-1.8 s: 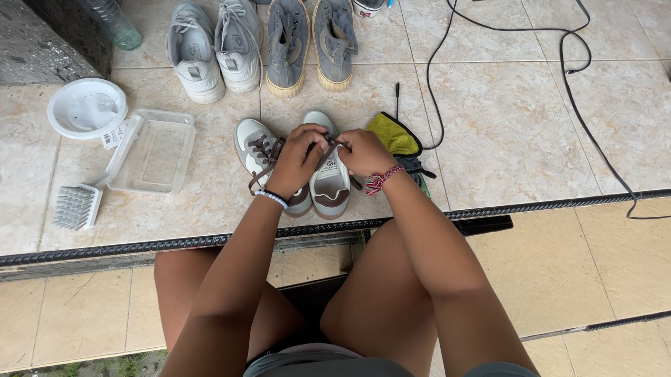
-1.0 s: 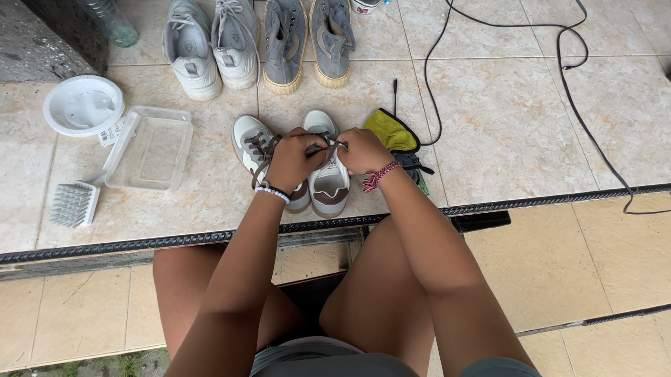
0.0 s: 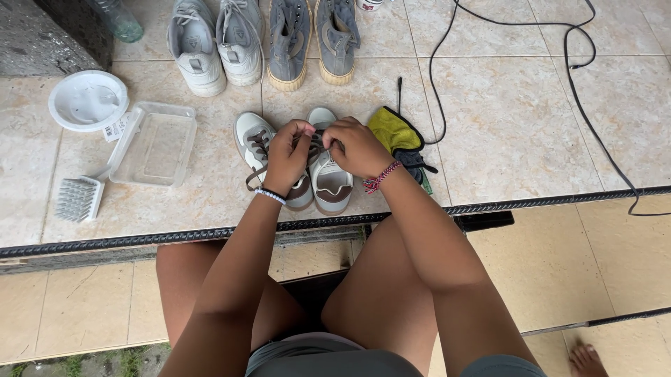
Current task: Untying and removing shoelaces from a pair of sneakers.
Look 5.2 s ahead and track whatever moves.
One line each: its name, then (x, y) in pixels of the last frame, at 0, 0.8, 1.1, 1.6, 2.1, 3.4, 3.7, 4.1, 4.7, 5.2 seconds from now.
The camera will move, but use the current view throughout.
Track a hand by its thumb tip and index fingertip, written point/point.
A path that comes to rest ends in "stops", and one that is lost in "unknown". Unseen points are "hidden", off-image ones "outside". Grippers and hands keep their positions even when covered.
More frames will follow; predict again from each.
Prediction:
brown shoelace: (318, 145) (324, 137) (326, 135) (331, 141) (325, 140) (327, 135) (327, 142) (327, 139) (323, 144) (322, 136)
left hand: (307, 131)/(314, 131) (307, 133)/(314, 130) (318, 140)/(323, 128) (315, 126)/(321, 141) (323, 146)/(322, 135) (306, 116)/(316, 129) (327, 146)/(328, 138) (327, 142)/(324, 139) (323, 151)/(322, 142) (318, 134)/(315, 143)
right hand: (336, 146)/(330, 149) (334, 128)/(333, 127) (329, 119)/(321, 119) (354, 129)/(349, 122) (335, 157)/(334, 139) (346, 148)/(341, 138) (334, 158)/(336, 142) (338, 163)/(337, 131) (329, 163)/(329, 148) (341, 151)/(340, 138)

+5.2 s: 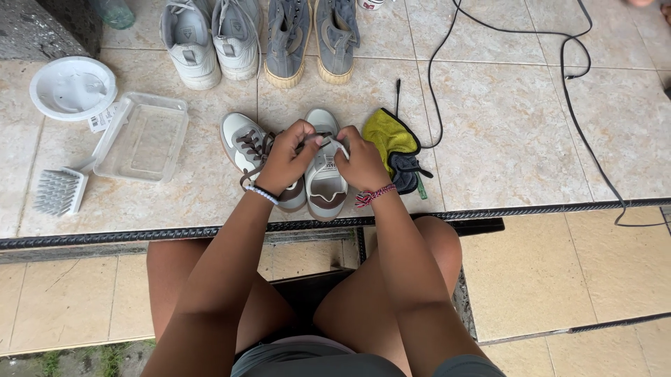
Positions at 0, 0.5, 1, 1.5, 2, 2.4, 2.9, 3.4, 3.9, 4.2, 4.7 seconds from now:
left hand: (318, 136)/(314, 144) (320, 142)/(323, 139) (330, 149)/(321, 134) (322, 141)/(330, 147) (305, 135)/(308, 144) (323, 151)/(315, 152) (332, 146)/(329, 144) (334, 150)/(328, 151) (324, 146)/(323, 153) (328, 151)/(320, 162) (323, 156)/(313, 168)

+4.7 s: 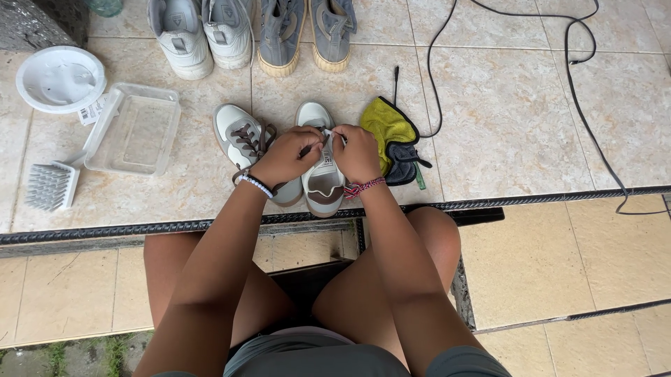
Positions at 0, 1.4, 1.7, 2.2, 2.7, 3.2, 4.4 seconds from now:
left hand: (319, 147)/(309, 159) (332, 149)/(304, 146) (322, 153)/(302, 133) (300, 139)/(296, 132) stops
right hand: (334, 134)/(332, 132) (339, 139)/(335, 126) (329, 144)/(322, 134) (326, 129)/(327, 144) (329, 137)/(319, 127) (327, 125)/(315, 134) (318, 152)/(318, 137)

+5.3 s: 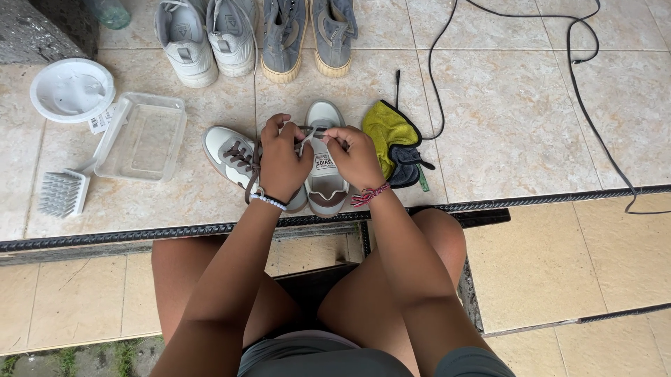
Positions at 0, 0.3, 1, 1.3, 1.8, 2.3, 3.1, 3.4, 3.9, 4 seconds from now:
brown shoelace: (320, 130) (320, 130) (317, 130) (316, 126) (319, 128) (332, 134) (284, 131) (279, 131) stops
left hand: (306, 144)/(299, 142) (304, 141)/(299, 140) (306, 143)/(303, 142) (303, 144)/(299, 144) (309, 146)/(304, 142) (318, 148)/(316, 137) (327, 135)/(325, 130) (322, 136)/(320, 130) stops
right hand: (328, 139)/(324, 136) (330, 138)/(323, 136) (328, 146)/(332, 135) (328, 133)/(326, 135) (338, 138)/(343, 144) (336, 146)/(338, 130) (346, 142)/(340, 126) (334, 140)/(337, 138) (336, 133)/(331, 125) (332, 134)/(330, 128)

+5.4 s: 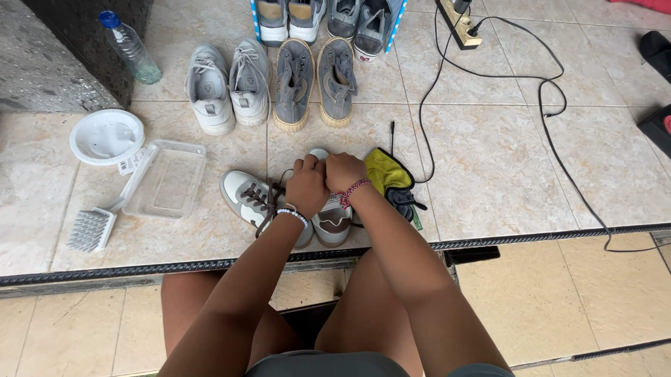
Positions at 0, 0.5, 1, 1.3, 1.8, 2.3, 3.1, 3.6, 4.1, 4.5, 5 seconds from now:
brown shoelace: (285, 175) (321, 169) (329, 167) (329, 167) (331, 170) (292, 167) (331, 166) (281, 168) (330, 169) (296, 163) (300, 160)
left hand: (324, 180)/(322, 172) (319, 168)/(315, 177) (326, 173)/(326, 165) (329, 167)/(331, 167) (332, 170)/(332, 168) (330, 174)/(327, 170) (321, 160)/(322, 173) (324, 172)/(322, 172) (327, 168)/(326, 173) (329, 177)/(321, 172) (331, 174)/(334, 182)

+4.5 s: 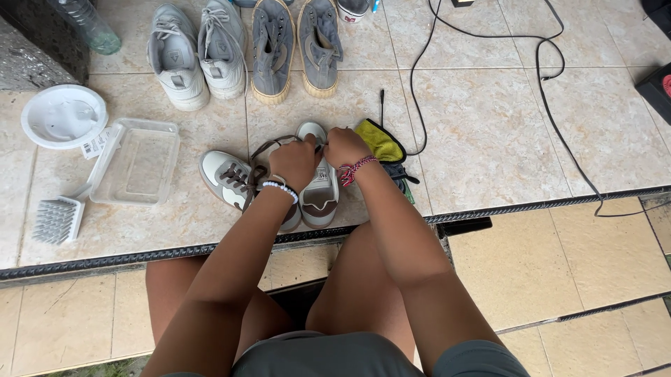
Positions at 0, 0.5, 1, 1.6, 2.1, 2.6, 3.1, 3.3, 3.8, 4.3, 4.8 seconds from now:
brown shoelace: (279, 140) (281, 138) (281, 140) (282, 141) (285, 142) (287, 141) (270, 147) (270, 145) (273, 141) (303, 165) (302, 168)
left hand: (315, 155)/(307, 149) (316, 152)/(320, 161) (313, 153)/(307, 151) (312, 158)/(318, 160) (307, 167)/(312, 165) (313, 151)/(315, 173) (326, 173)/(300, 147) (335, 178)/(309, 134) (330, 180)/(313, 143) (328, 179)/(314, 143) (326, 184)/(316, 144)
right hand: (327, 146)/(334, 155) (327, 144)/(335, 150) (323, 154)/(331, 161) (324, 151)/(330, 159) (323, 147)/(330, 155) (323, 148)/(324, 140) (314, 153)/(316, 151) (315, 153)/(320, 154) (318, 152)/(316, 158) (316, 160)/(316, 147) (321, 163)/(326, 166)

